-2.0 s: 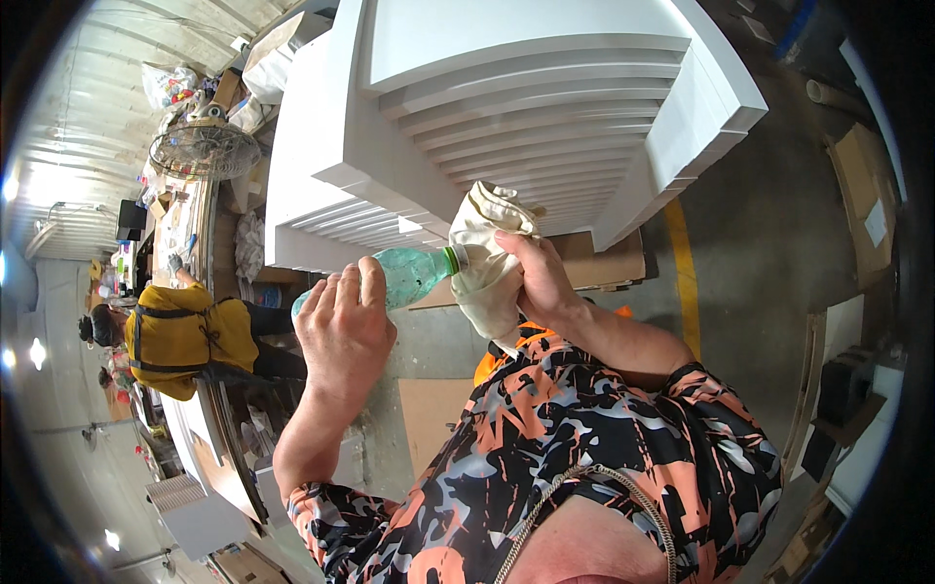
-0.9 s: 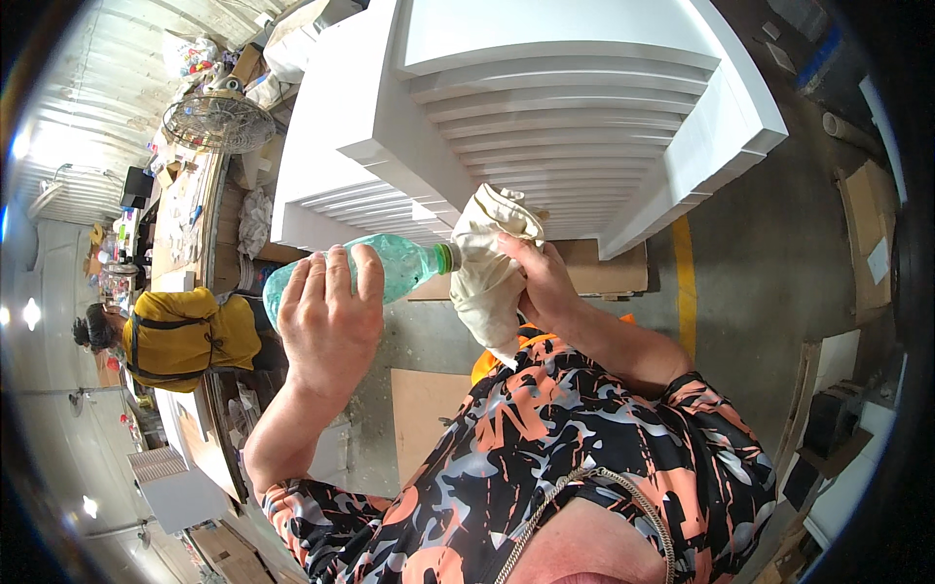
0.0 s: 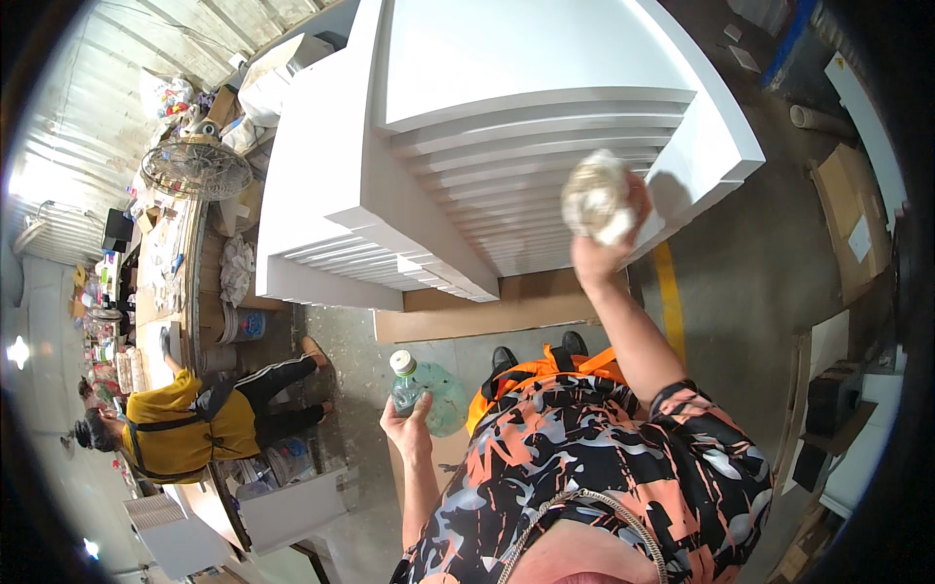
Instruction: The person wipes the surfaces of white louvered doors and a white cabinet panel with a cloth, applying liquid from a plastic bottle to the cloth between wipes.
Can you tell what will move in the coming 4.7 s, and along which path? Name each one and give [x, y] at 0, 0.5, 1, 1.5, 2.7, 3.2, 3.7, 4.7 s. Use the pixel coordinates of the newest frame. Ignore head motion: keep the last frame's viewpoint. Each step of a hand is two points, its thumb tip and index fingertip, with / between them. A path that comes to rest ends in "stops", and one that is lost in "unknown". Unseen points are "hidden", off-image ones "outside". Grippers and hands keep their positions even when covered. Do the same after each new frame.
green plastic bottle: [430, 394] [415, 389] [440, 375] [438, 371] [444, 368] [446, 368] [455, 366] [493, 309]
off-white cloth: [599, 199] [593, 167] [588, 163] [517, 145] [571, 189] [599, 212] [575, 216] [584, 333]
left hand: [427, 392]/[415, 385] [410, 388]/[394, 379] [436, 377]/[421, 361] [431, 378]/[413, 359] [437, 373]/[421, 347] [440, 373]/[424, 352] [448, 371]/[432, 349] [454, 314]/[487, 284]
right hand: [589, 199]/[612, 179] [562, 171]/[585, 142] [574, 159]/[585, 141] [526, 156]/[522, 144] [573, 190]/[574, 179] [585, 223]/[589, 214] [580, 223]/[580, 202] [598, 337]/[594, 306]

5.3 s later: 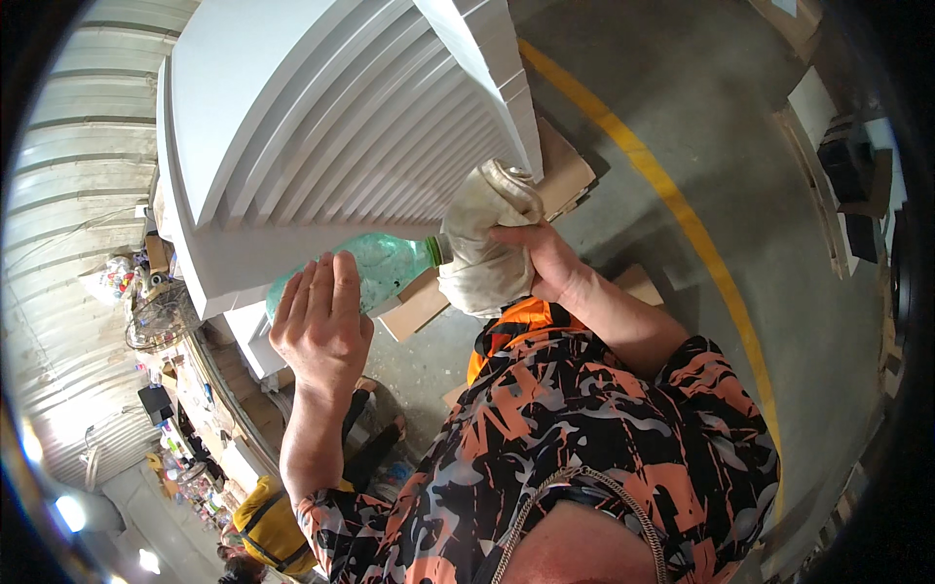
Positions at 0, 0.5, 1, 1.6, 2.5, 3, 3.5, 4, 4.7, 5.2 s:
green plastic bottle: [365, 273] [399, 285] [381, 359] [380, 358] [387, 362] [385, 365] [395, 354] [423, 352] [419, 327] [500, 283]
off-white cloth: [486, 241] [464, 255] [361, 191] [411, 143] [401, 176] [423, 177] [454, 164] [447, 169] [434, 181] [537, 250]
left hand: [329, 293]/[341, 254] [391, 301]/[377, 278] [372, 358]/[364, 351] [372, 354]/[364, 349] [381, 362]/[369, 349] [382, 362]/[372, 352] [393, 353]/[384, 345] [418, 342]/[416, 341] [403, 310]/[407, 314] [494, 288]/[491, 271]
right hand: [493, 231]/[476, 211] [472, 236]/[456, 224] [375, 171]/[373, 148] [423, 155]/[427, 132] [400, 189]/[411, 158] [424, 184]/[445, 160] [435, 176]/[437, 168] [434, 176]/[463, 157] [435, 200]/[433, 183] [546, 254]/[548, 243]

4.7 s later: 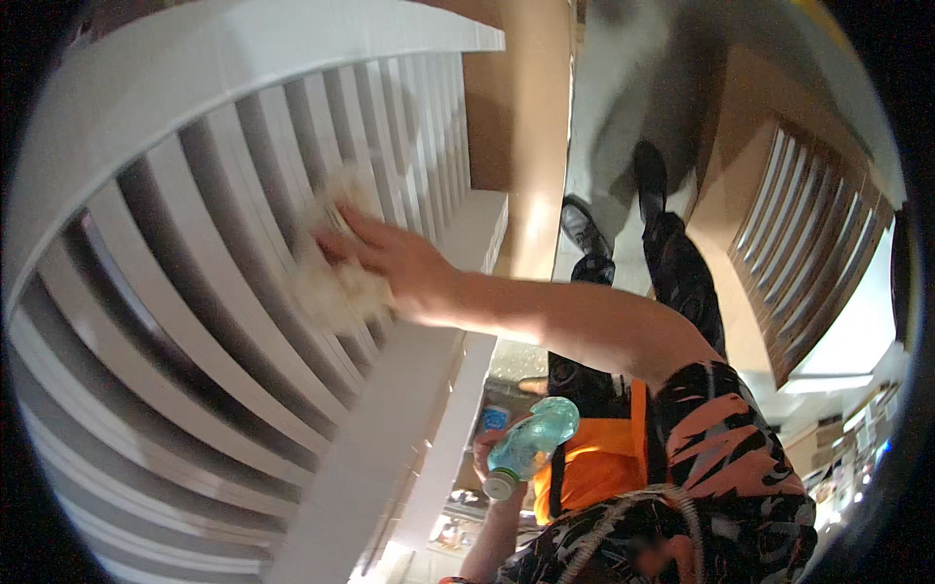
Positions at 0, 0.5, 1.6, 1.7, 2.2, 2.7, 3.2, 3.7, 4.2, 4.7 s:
green plastic bottle: [532, 442] [599, 266] [539, 142] [552, 121] [591, 107] [552, 270] [537, 309] [525, 314] [524, 326] [522, 326]
off-white cloth: [339, 263] [612, 157] [645, 102] [657, 99] [648, 97] [374, 221] [417, 208] [424, 163] [427, 116] [449, 76]
left hand: [492, 443]/[504, 434] [597, 281]/[572, 259] [595, 133]/[593, 118] [624, 122]/[618, 105] [584, 125]/[564, 109] [557, 276]/[531, 268] [529, 310]/[519, 301] [531, 312]/[516, 308] [531, 313]/[520, 313] [527, 305]/[521, 309]
right hand: [376, 281]/[338, 273] [632, 154]/[616, 130] [656, 90]/[642, 68] [652, 83]/[638, 64] [656, 72]/[629, 53] [400, 218]/[375, 214] [423, 200]/[410, 199] [423, 170]/[416, 162] [442, 125]/[430, 110] [450, 101]/[444, 96]

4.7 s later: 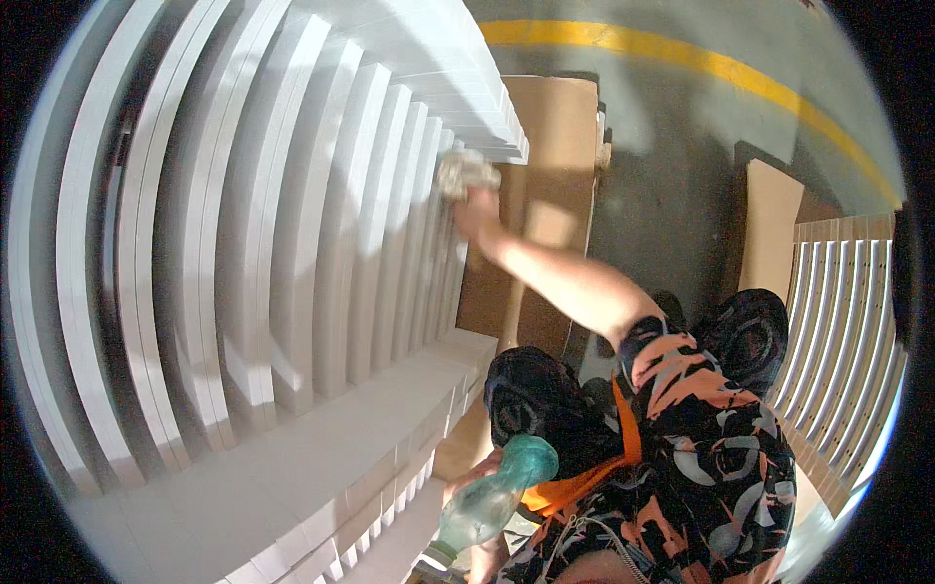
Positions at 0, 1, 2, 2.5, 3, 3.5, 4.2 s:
green plastic bottle: [491, 498] [502, 495] [548, 397] [560, 378] [515, 294] [474, 30] [512, 53]
off-white cloth: [465, 175] [449, 211] hidden hidden [643, 152] [703, 171] [701, 170]
left hand: [504, 469]/[495, 474] [514, 468]/[495, 462] [543, 402]/[526, 383] [556, 381]/[533, 355] [498, 322]/[485, 273] [537, 58]/outside [418, 63]/outside
right hand: [459, 204]/[454, 199] [450, 241]/[448, 234] unknown

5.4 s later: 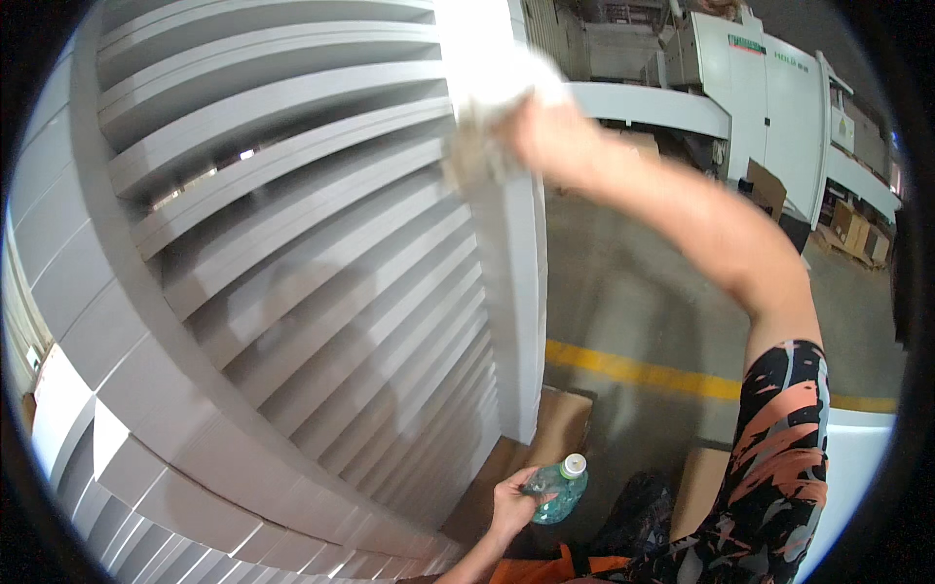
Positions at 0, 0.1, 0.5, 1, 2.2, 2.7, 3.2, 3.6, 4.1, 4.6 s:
green plastic bottle: [555, 489] [559, 490] [554, 503] [534, 484] [569, 357] [560, 371] [547, 502] [536, 517] [545, 522] [553, 520]
off-white cloth: [494, 114] [481, 65] [484, 137] [566, 377] [617, 419] [614, 417] [460, 85] [483, 259] [524, 385] [553, 408]
left hand: [555, 491]/[548, 469] [560, 492]/[553, 471] [549, 505]/[538, 482] [535, 486]/[516, 461] [587, 356]/[596, 344] [560, 375]/[583, 354] [549, 498]/[533, 486] [536, 517]/[522, 503] [542, 525]/[527, 512] [522, 537]/[509, 525]
right hand: [519, 134]/[500, 111] [511, 97]/[490, 76] [508, 171]/[493, 160] [572, 400]/[562, 384] [650, 399]/[633, 385] [642, 398]/[621, 389] [509, 93]/[504, 75] [527, 248]/[519, 238] [524, 394]/[515, 383] [526, 435]/[521, 427]

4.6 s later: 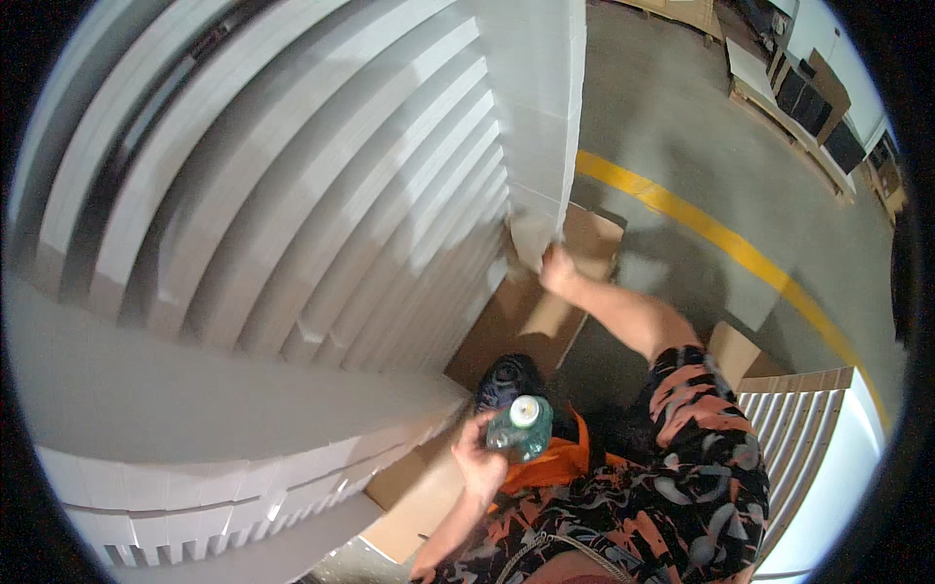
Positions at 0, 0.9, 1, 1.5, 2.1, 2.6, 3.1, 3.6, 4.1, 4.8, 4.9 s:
green plastic bottle: [520, 426] [485, 430] [482, 424] [473, 316] [523, 207] [543, 179] [523, 225] [481, 409] [472, 417] [459, 437] [476, 428]
off-white cloth: [523, 257] [497, 260] [508, 272] [592, 331] [594, 302] [592, 299] [601, 296] hidden [464, 70] [511, 260] [533, 266]
left hand: [484, 446]/[468, 432] [484, 440]/[456, 418] [470, 432]/[457, 408] [463, 337]/[496, 299] [538, 217]/[563, 209] [552, 177]/[591, 180] [490, 244]/[527, 213] [465, 410]/[463, 390] [463, 420]/[453, 403] [446, 445]/[433, 433] [462, 433]/[449, 422]
right hand: [492, 290]/[486, 280] [495, 278]/[481, 260] [503, 287]/[499, 271] [632, 328]/[596, 300] [619, 322]/[603, 259] [619, 317]/[600, 255] [640, 300]/[610, 252] unknown

